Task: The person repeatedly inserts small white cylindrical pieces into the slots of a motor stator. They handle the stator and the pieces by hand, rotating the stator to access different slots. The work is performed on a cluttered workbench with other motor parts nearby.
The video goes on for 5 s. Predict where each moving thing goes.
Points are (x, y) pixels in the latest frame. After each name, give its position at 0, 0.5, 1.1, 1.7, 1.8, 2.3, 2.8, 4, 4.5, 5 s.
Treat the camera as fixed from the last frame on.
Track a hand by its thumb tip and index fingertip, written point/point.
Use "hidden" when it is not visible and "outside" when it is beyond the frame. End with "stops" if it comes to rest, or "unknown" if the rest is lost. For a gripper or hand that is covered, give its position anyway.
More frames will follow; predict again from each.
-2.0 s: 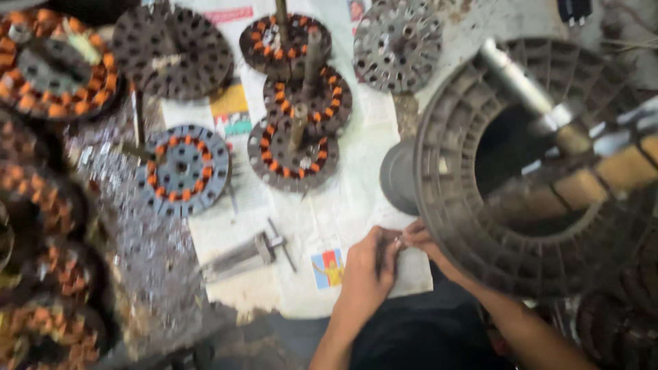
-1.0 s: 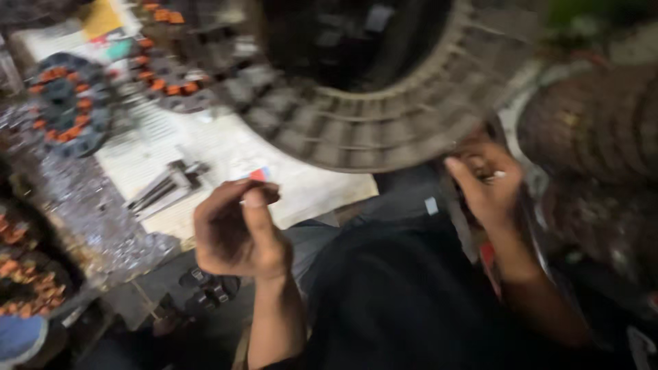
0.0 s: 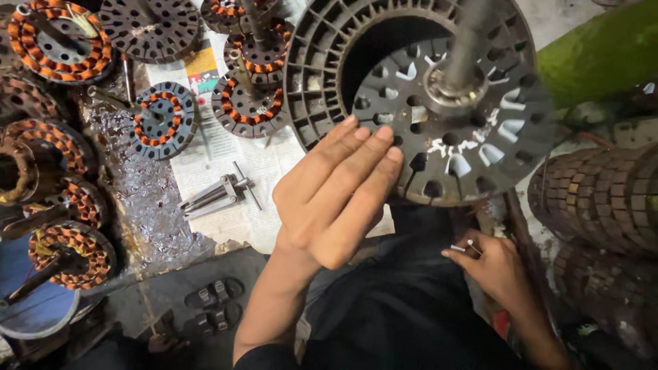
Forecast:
slotted stator with shaft and white liners: (447, 118) (431, 110) (392, 71) (376, 53) (373, 54) (368, 40) (373, 26) (366, 6) outside (392, 6)
thin white-tipped rod: (474, 247) (454, 248) (457, 246) (462, 248) (460, 248) (468, 261) (488, 254) (451, 25) outside (501, 140)
small white insulation piece: (458, 249) (443, 249) (434, 238) (441, 240) (439, 241) (446, 253) (449, 250) hidden outside (504, 219)
left hand: (389, 158)/(386, 141) (374, 138)/(369, 135) (355, 115)/(337, 79) (339, 95)/(314, 59) (346, 93)/(315, 46) (405, 1)/outside outside outside outside (296, 20)/outside
right hand: (447, 254)/(463, 251) (431, 253)/(445, 248) (427, 242)/(430, 230) (430, 243)/(432, 228) (430, 243)/(431, 228) (432, 253)/(435, 235) (442, 237)/(438, 213) outside (604, 86)/(604, 90) (480, 134)/(479, 120)

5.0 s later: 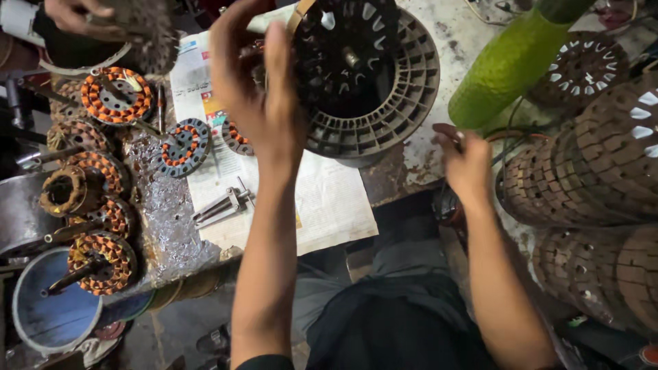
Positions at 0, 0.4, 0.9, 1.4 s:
thin white-tipped rod: (459, 142) (439, 227) (420, 239) hidden
small white insulation piece: (442, 166) (410, 226) (391, 233) (391, 241)
left hand: (279, 47)/(269, 32) (402, 230)/(397, 217) (384, 228)/(385, 229) (391, 242)/(390, 237)
right hand: (441, 139)/(438, 129) (418, 231)/(420, 223) (404, 241)/(405, 235) (399, 243)/(401, 237)

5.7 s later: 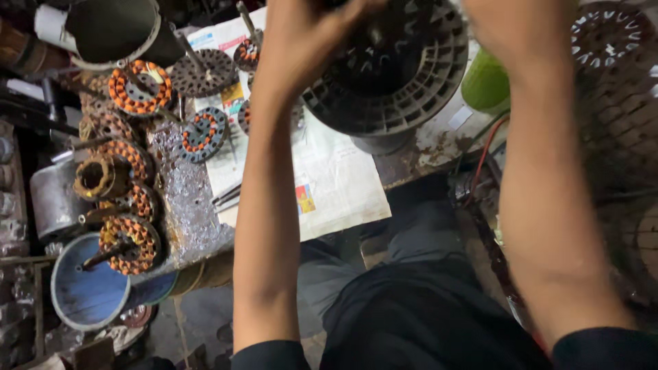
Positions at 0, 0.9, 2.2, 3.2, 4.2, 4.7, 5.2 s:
thin white-tipped rod: hidden hidden hidden hidden hidden (426, 209) (388, 47)
small white insulation piece: (460, 117) (459, 123) (405, 204) (415, 208) (408, 223) (415, 210) (381, 37)
right hand: (442, 15)/(447, 0) (455, 130)/(467, 111) (420, 205)/(417, 204) (424, 213)/(421, 202) (412, 228)/(411, 214) (419, 213)/(421, 198) (374, 43)/(371, 30)

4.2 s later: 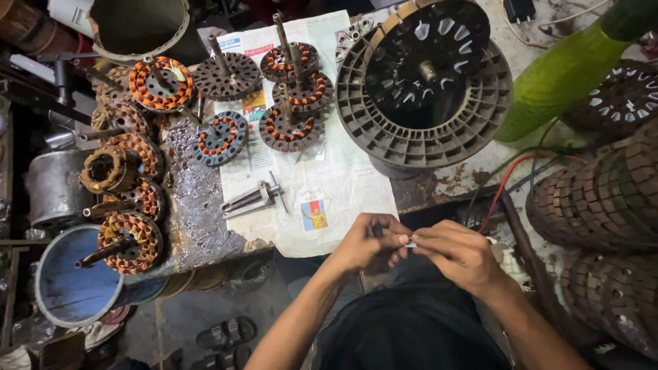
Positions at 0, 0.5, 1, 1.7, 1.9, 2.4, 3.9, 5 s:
slotted stator with shaft and white liners: (427, 60) (427, 60) (413, 63) (420, 63) (417, 66) (411, 59) (438, 69) (438, 69)
thin white-tipped rod: hidden (441, 234) (427, 70) hidden hidden hidden hidden (461, 235)
small white insulation piece: (410, 244) (423, 232) (410, 56) (429, 47) (428, 48) (389, 42) (416, 52) (416, 52)
small white insulation piece: hidden hidden hidden hidden hidden hidden (420, 207) (434, 232)
left hand: (406, 236)/(408, 238) (417, 238)/(418, 220) (374, 74)/(363, 41) (371, 72)/(362, 43) (370, 66)/(356, 41) (377, 56)/(349, 27) (422, 217)/(415, 199) (423, 231)/(422, 227)
right hand: (419, 251)/(419, 236) (432, 238)/(437, 223) (411, 64)/(412, 50) (426, 55)/(442, 33) (454, 51)/(470, 39) (465, 146)/(467, 130) (436, 214)/(436, 205) (438, 241)/(438, 223)

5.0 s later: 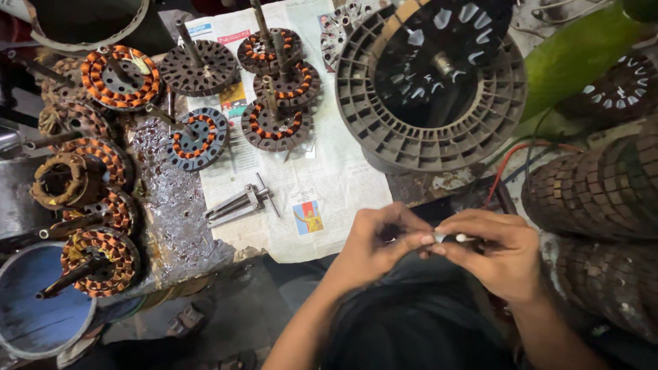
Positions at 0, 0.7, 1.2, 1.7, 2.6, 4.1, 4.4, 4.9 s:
slotted stator with shaft and white liners: (440, 53) (438, 39) (417, 46) (424, 55) (418, 39) (434, 64) stops
thin white-tipped rod: (468, 238) (437, 115) (421, 82) (441, 21) hidden (476, 207) (470, 210) (429, 226)
small white insulation piece: (439, 237) (392, 76) (396, 59) (397, 45) (401, 19) hidden hidden hidden
small white insulation piece: hidden hidden hidden hidden hidden (303, 166) (320, 182) (352, 210)
left hand: (428, 237)/(427, 232) (377, 82)/(360, 53) (371, 79)/(358, 52) (372, 81)/(358, 54) (378, 58)/(356, 29) (305, 171)/(294, 173) (302, 169)/(296, 172) (351, 204)/(352, 209)
right hand: (443, 245)/(443, 226) (416, 75)/(410, 65) (399, 61)/(407, 48) (397, 74)/(414, 27) (434, 138)/(449, 116) (447, 214)/(446, 206) (442, 218)/(440, 211) (430, 229)/(424, 220)

